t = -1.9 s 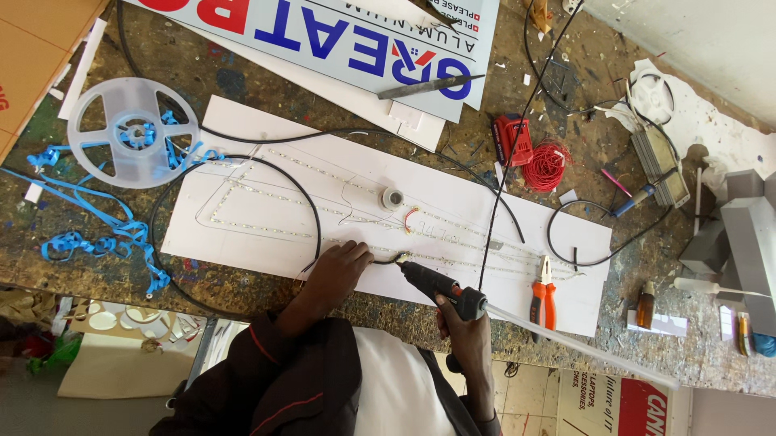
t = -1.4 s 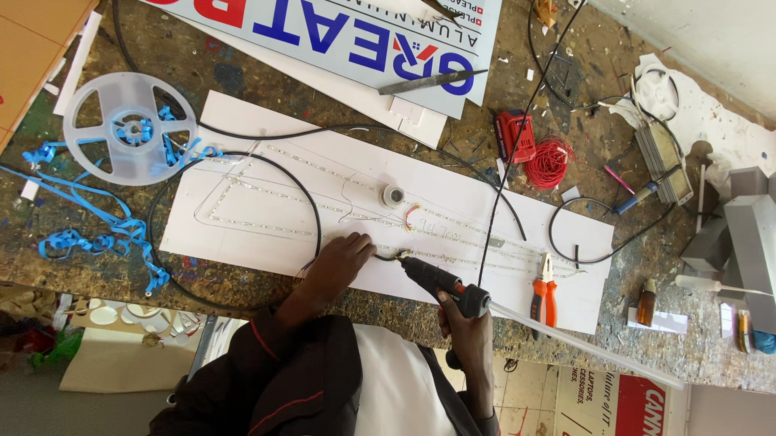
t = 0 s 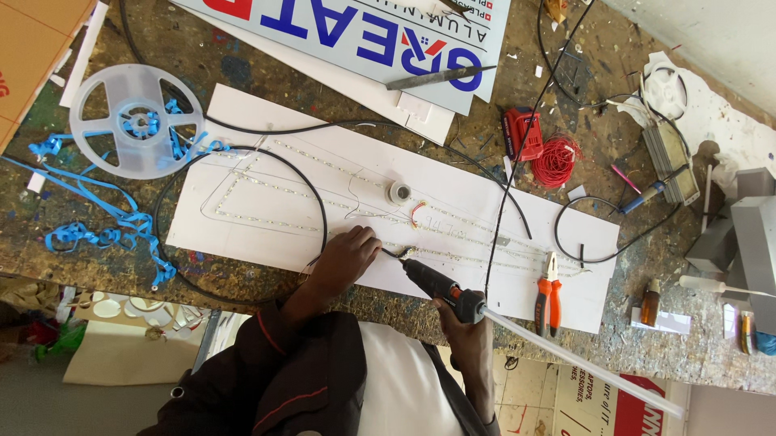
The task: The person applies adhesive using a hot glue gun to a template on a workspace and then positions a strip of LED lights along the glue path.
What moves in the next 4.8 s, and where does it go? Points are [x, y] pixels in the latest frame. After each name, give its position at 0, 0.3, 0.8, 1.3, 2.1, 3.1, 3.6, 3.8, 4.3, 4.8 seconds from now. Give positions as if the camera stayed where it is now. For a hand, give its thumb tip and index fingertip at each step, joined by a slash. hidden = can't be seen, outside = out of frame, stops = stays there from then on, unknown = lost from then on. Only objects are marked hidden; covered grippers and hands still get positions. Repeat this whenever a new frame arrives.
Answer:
black hot glue gun: [445, 291] [448, 293] [446, 292] [446, 293] [443, 278] [441, 286] [466, 292] [467, 295] [457, 289] [455, 286]
left hand: [379, 245]/[374, 250] [378, 247]/[375, 249] [379, 248]/[374, 251] [379, 248]/[374, 251] [378, 250]/[376, 249] [377, 250]/[375, 250] [378, 247]/[373, 249] [377, 249]/[373, 249] [371, 250]/[372, 248] [336, 240]/[319, 240]
right hand: [435, 300]/[450, 305] [437, 304]/[454, 301] [440, 299]/[437, 323] [438, 299]/[439, 323] [435, 283]/[443, 315] [434, 293]/[438, 319] [464, 296]/[456, 299] [467, 300]/[453, 301] [455, 294]/[449, 286] [456, 291]/[448, 282]

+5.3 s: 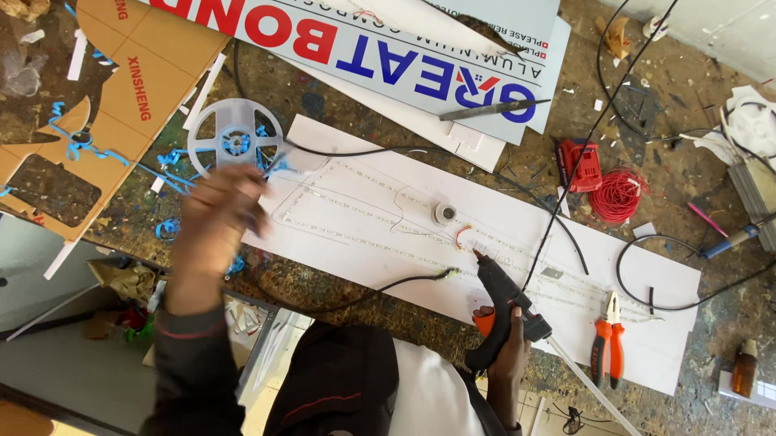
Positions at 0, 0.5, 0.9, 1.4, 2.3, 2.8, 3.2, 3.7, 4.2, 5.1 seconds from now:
black hot glue gun: [506, 300] [501, 302] [500, 304] [501, 301] [505, 308] [503, 305] [490, 304] [418, 278] [428, 282] [417, 281]
black cable with stripped wire end: [273, 299] [258, 242] [250, 211] [253, 218] [262, 207] stops
right hand: [517, 310]/[493, 321] [513, 311]/[493, 310] [511, 309]/[494, 307] [510, 307]/[496, 305] [515, 304]/[499, 305] [506, 315]/[505, 312] [486, 312]/[468, 311] [413, 293]/[415, 297] [423, 289]/[426, 312] [412, 290]/[420, 298]

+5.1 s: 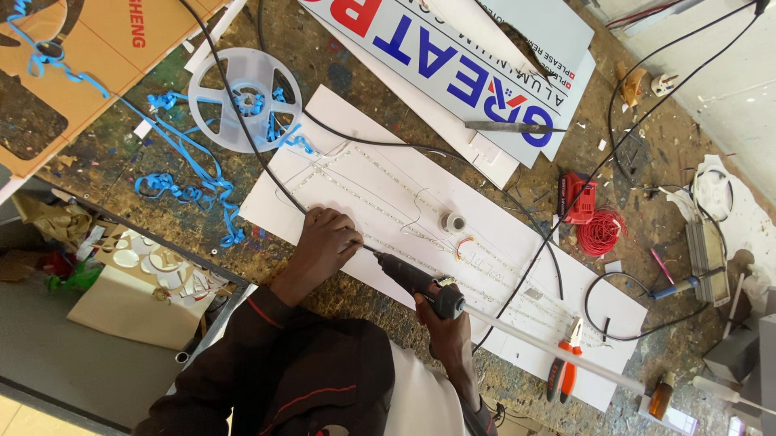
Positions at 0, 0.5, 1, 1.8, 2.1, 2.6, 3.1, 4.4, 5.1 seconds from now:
black hot glue gun: [423, 287] [425, 291] [425, 284] [428, 284] [431, 289] [432, 285] [436, 284] [466, 308] [509, 316]
right hand: [418, 296]/[423, 304] [418, 303]/[431, 302] [417, 296]/[432, 295] [421, 300]/[431, 305] [422, 306]/[435, 310] [422, 298]/[433, 300] [429, 295]/[430, 300] [459, 314]/[463, 320] [509, 325]/[500, 310]

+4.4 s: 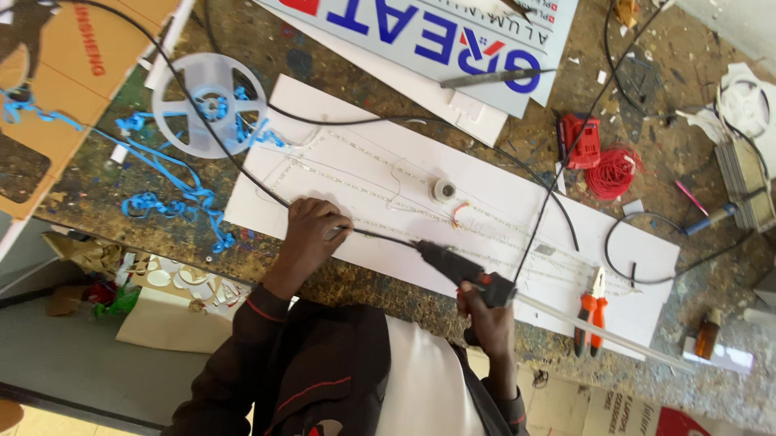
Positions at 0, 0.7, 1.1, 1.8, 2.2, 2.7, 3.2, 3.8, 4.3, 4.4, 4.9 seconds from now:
black hot glue gun: [467, 275] [521, 276] [541, 277] [536, 273] [538, 279] stops
black cable with stripped wire end: [247, 174] [248, 177] [249, 176] [250, 180] [251, 179] [249, 177] [232, 160] [209, 159] [197, 163] [197, 164] [209, 176]
left hand: [352, 231]/[351, 228] [349, 230]/[347, 229] [348, 229]/[348, 229] [347, 232]/[348, 230] [351, 228]/[348, 231] [353, 229]/[349, 231] [309, 222]/[316, 217] [281, 211]/[283, 213] [281, 213]/[278, 215] [277, 213]/[277, 214] [283, 223]/[296, 217]
right hand: [459, 282]/[466, 288] [520, 285]/[511, 272] [545, 285]/[530, 274] [538, 290]/[517, 320] [427, 258]/[429, 253] [391, 244]/[393, 244] stops

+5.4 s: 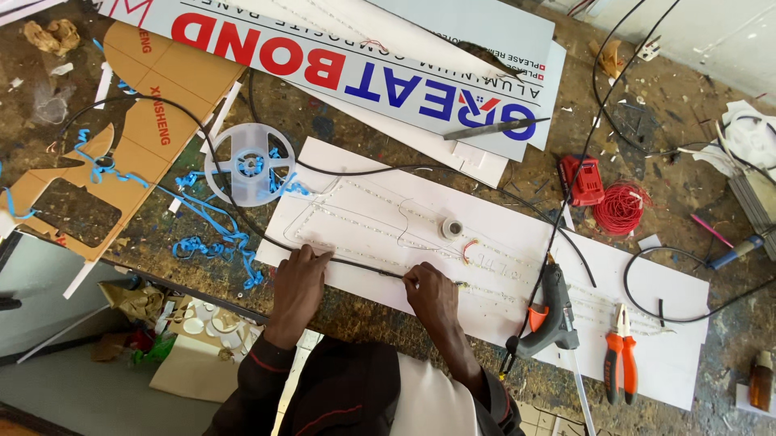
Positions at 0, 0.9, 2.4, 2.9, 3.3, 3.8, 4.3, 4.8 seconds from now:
black hot glue gun: [554, 315] [554, 315] [554, 315] [554, 315] [554, 315] [554, 315] [556, 312] [570, 320]
black cable with stripped wire end: [252, 226] [259, 230] [266, 234] stops
left hand: [321, 265]/[329, 255] [366, 266]/[363, 268] [375, 267]/[371, 269] [375, 267]/[370, 273] [375, 268]/[371, 271] [373, 268]/[372, 267] [376, 303]/[383, 311] [426, 305]/[425, 314]
right hand: [405, 281]/[409, 285] [406, 280]/[409, 285] [410, 309]/[407, 276] [402, 307]/[409, 275] [400, 306]/[407, 275] [395, 311]/[393, 287] [505, 347]/[519, 372] [546, 358]/[530, 354]

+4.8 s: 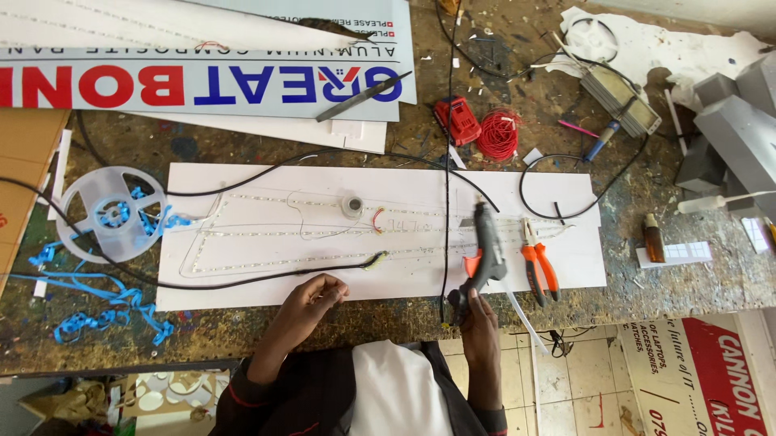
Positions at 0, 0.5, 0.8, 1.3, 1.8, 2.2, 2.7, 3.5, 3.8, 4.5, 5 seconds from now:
black hot glue gun: [487, 252] [613, 252] [617, 239] [665, 257] [657, 238] [665, 234] [672, 229] [668, 230] [669, 227] [675, 232] [675, 232]
left hand: [342, 290]/[347, 298] [400, 301]/[395, 298] [439, 285]/[437, 297] [541, 200]/[540, 186] [616, 170]/[607, 165] [518, 202]/[510, 194] [543, 197]/[544, 193] [557, 234]/[562, 228] [518, 213]/[519, 218] [465, 228]/[474, 226] [489, 187]/[485, 184]
right hand: [474, 294]/[460, 295] [586, 273]/[572, 278] [594, 276]/[580, 267] [615, 295]/[601, 292] [614, 246]/[597, 256] [618, 239]/[604, 249] [629, 237]/[609, 245] [622, 238]/[610, 249] [627, 237]/[604, 249] [571, 234]/[566, 249] [580, 243]/[572, 256]

